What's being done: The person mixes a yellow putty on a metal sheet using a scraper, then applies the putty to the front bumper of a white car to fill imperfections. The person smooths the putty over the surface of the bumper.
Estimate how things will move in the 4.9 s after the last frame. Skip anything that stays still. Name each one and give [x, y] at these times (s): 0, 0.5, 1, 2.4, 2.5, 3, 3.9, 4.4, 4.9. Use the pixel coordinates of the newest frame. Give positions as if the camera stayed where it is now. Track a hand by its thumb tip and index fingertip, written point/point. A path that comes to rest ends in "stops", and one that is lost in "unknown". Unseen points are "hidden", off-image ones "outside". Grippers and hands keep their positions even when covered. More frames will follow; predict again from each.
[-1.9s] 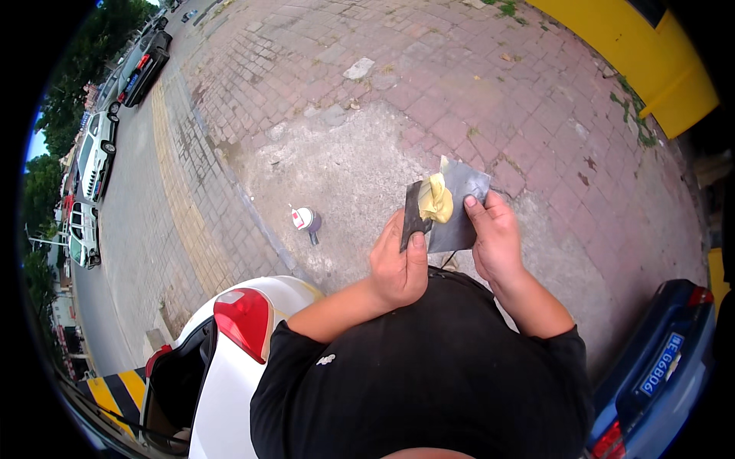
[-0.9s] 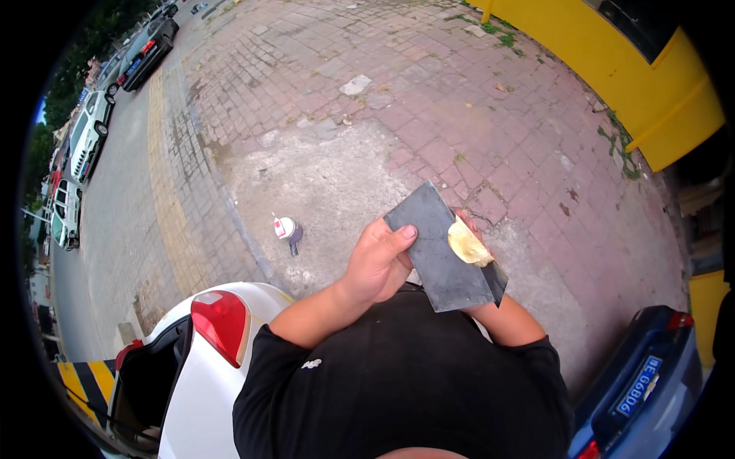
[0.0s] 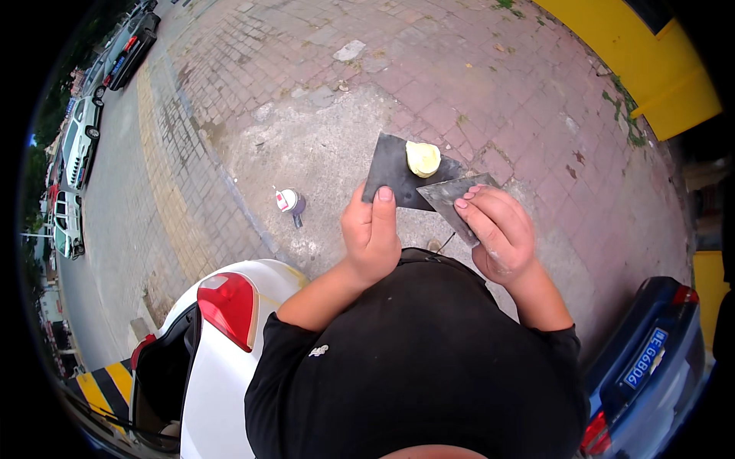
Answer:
gray rectangular metal mixing sheet: [411, 173] [404, 176] [395, 176] [386, 180] [384, 175] [383, 174] [378, 163] [371, 169] [408, 217]
dark metal scraper: [459, 203] [431, 198] [419, 193] [423, 179] [412, 190] [409, 180] [394, 159] [399, 192] [432, 242]
lump of yellow putty: [423, 158] [416, 161] [405, 160] [395, 169] [394, 162] [390, 159] [383, 156] [379, 157] [412, 209]
left hand: [384, 197]/[396, 190] [382, 199]/[394, 194] [371, 199]/[387, 191] [368, 203]/[379, 189] [365, 201]/[379, 186] [365, 195]/[377, 184] [357, 186]/[371, 181] [334, 167]/[353, 154] [379, 189]/[416, 183]
right hand: [480, 220]/[466, 200] [458, 220]/[439, 199] [448, 218]/[431, 194] [448, 200]/[430, 180] [447, 205]/[423, 188] [439, 197]/[422, 174] [427, 181]/[411, 154] [427, 211]/[402, 193] [436, 257]/[432, 256]

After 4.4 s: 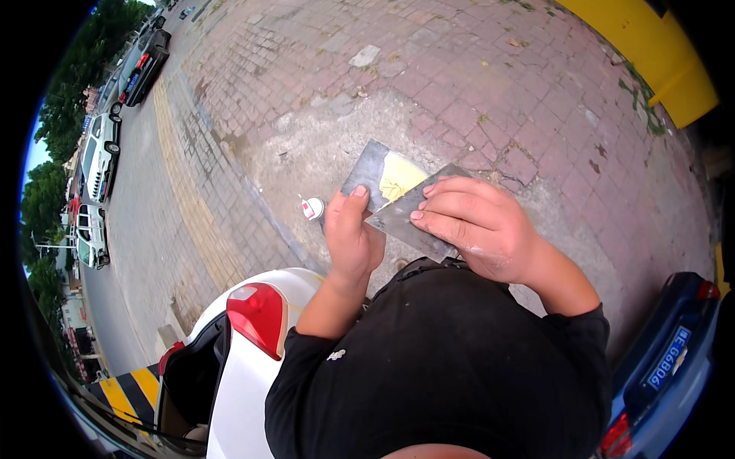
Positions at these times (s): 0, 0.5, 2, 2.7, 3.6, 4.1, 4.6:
gray rectangular metal mixing sheet: [393, 189] [431, 236] [450, 214] [476, 223] [450, 198] [420, 191] [413, 193]
dark metal scraper: [420, 215] [454, 263] [480, 196] [550, 253] [528, 167] [456, 208] [439, 206]
lump of yellow putty: [400, 177] [435, 228] [467, 199] [514, 219] [455, 182] [434, 177] [425, 175]
left hand: [356, 189]/[374, 175] [402, 209]/[437, 201] [454, 236]/[457, 218] [440, 207]/[460, 188] [401, 198]/[425, 179] [396, 212]/[410, 207] [392, 218]/[401, 205]
right hand: [449, 231]/[423, 217] [458, 276]/[454, 277] [488, 191]/[477, 183] [492, 233]/[500, 194] [523, 185]/[526, 173] [475, 232]/[455, 215] [466, 228]/[445, 210]

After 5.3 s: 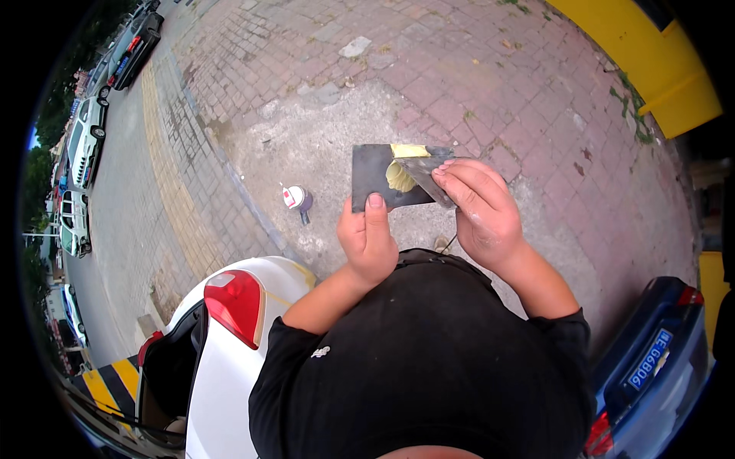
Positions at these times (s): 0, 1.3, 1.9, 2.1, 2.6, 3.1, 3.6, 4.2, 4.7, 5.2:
gray rectangular metal mixing sheet: [395, 177] [395, 182] [391, 179] [385, 178] [400, 208] [420, 234] [395, 183] [378, 179] [405, 202] [396, 188]
dark metal scraper: [427, 176] [419, 174] [405, 188] [404, 184] [417, 258] [460, 247] [490, 198] [486, 187] [461, 187] [460, 187]
lump of yellow putty: [403, 168] [399, 179] [401, 165] [398, 159] [407, 201] [421, 240] [402, 181] [392, 173] [425, 188] [413, 179]
left hand: [376, 198]/[387, 185] [373, 206]/[385, 192] [369, 198]/[382, 191] [362, 200]/[374, 185] [361, 192]/[392, 177] [378, 200]/[413, 190] [343, 194]/[362, 164] [344, 210]/[348, 177] [401, 227]/[406, 203] [379, 219]/[388, 196]
right hand: [456, 198]/[435, 179] [453, 197]/[432, 176] [437, 207]/[417, 184] [432, 206]/[411, 183] [428, 318]/[414, 278] [453, 260]/[454, 256] [504, 207]/[501, 180] [503, 188]/[495, 173] [474, 180]/[463, 173] [473, 182]/[461, 170]

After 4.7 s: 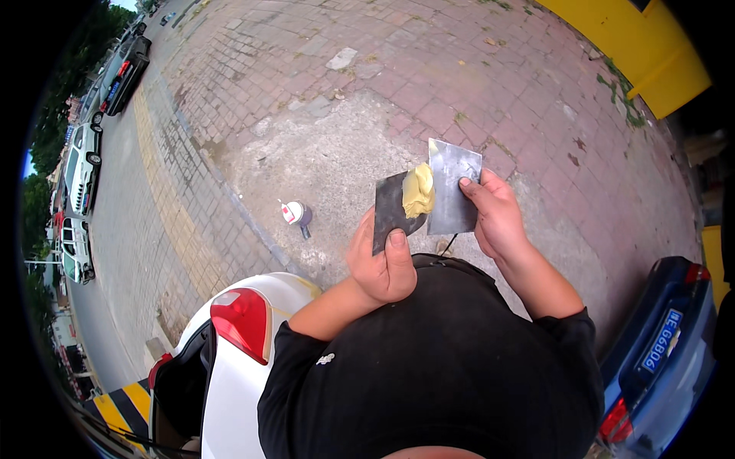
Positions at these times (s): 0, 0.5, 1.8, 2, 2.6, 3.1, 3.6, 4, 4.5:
gray rectangular metal mixing sheet: [399, 207] [389, 194] [428, 192] [424, 190] [464, 249] [480, 267] [489, 243] [481, 228] [412, 183]
dark metal scraper: [454, 187] [453, 188] [525, 145] [537, 136] [525, 172] [514, 199] [511, 196] [510, 191] [508, 183]
lump of yellow putty: [417, 192] [405, 184] [524, 129] [537, 116] [476, 251] [494, 261] [500, 236] [491, 221] [418, 172]
left hand: [397, 231]/[400, 207] [374, 225]/[382, 202] [388, 189]/[406, 177] [385, 185]/[406, 167] [430, 240]/[452, 211] [463, 229]/[482, 235] [464, 206]/[486, 209] [448, 201]/[472, 198] [384, 199]/[398, 190]
right hand: [465, 180]/[454, 173] [465, 181]/[452, 171] [547, 149]/[539, 131] [545, 154]/[547, 121] [442, 242]/[431, 213] [507, 187]/[495, 192] [486, 180]/[477, 190] [473, 183]/[465, 189] [506, 189]/[507, 175]

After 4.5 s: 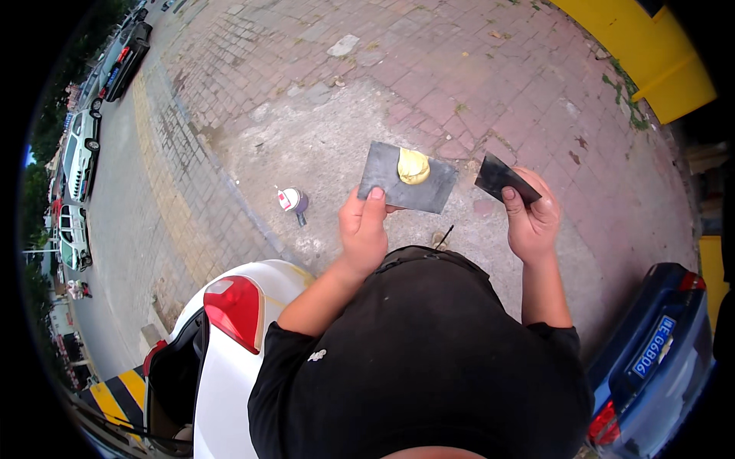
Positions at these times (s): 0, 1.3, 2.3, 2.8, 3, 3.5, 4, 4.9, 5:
gray rectangular metal mixing sheet: [407, 178] [396, 177] [351, 192] [345, 203] [352, 200] [356, 198] [354, 198] [349, 201] [348, 200]
dark metal scraper: [506, 182] [423, 189] [378, 194] [360, 204] [368, 205] stops
lump of yellow putty: [413, 166] [405, 162] [355, 182] [348, 186] [356, 184] [357, 184] [354, 183] [355, 197] [355, 199]
left hand: [377, 193]/[391, 184] [374, 194]/[389, 184] [342, 208]/[346, 190] [333, 224]/[346, 218] [335, 225]/[351, 222] [337, 225]/[351, 216] [334, 222]/[349, 226] [329, 220]/[341, 214] [328, 219]/[340, 211]
right hand: [505, 188]/[506, 174] [446, 205]/[427, 186] [398, 196]/[369, 189] [395, 207]/[364, 199] [399, 209]/[371, 198] [403, 208]/[378, 192] [398, 208]/[373, 190] [398, 211]/[371, 196] [399, 213]/[371, 200]

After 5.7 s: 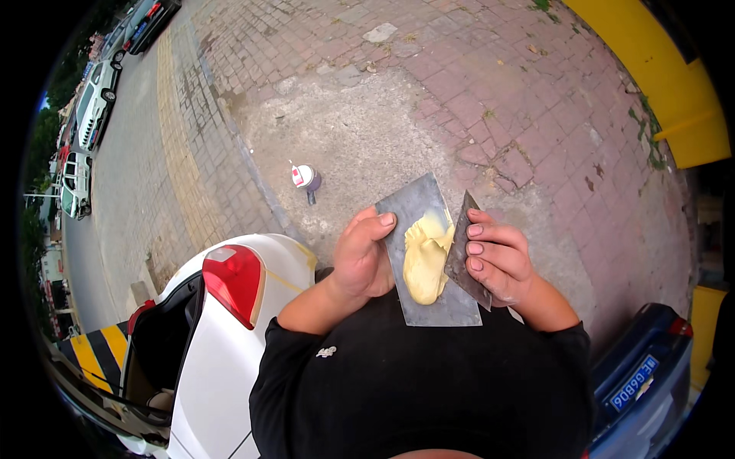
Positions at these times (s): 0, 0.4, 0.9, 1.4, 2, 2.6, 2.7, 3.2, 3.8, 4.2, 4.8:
gray rectangular metal mixing sheet: [428, 254] [405, 187] [416, 194] [450, 206] [447, 208] [399, 202] [397, 193] [330, 202] [312, 202] [355, 173] [376, 187]
dark metal scraper: [466, 252] [507, 197] [466, 196] [488, 163] [516, 249] [469, 145] [458, 149] [397, 167] [356, 157] [322, 166] [384, 141]
lump of yellow putty: [427, 259] [412, 186] [437, 186] [471, 157] [486, 209] [407, 189] [403, 177] [332, 187] [306, 189] [356, 161] [364, 180]
left hand: [384, 215]/[422, 203] [354, 195]/[376, 165] [406, 221]/[418, 203] [427, 211]/[433, 205] [409, 188]/[436, 170] [359, 187]/[385, 172] [359, 182]/[384, 168] [295, 194]/[320, 179] [281, 203]/[298, 188] [307, 175]/[327, 156] [342, 210]/[348, 184]
right hand: [458, 265]/[461, 263] [514, 210]/[516, 184] [478, 186]/[467, 178] [508, 163]/[500, 149] [489, 196]/[463, 172] [450, 176]/[451, 149] [441, 179]/[442, 148] [370, 197]/[366, 164] [340, 191]/[330, 162] [358, 178]/[346, 164] [385, 165]/[360, 164]

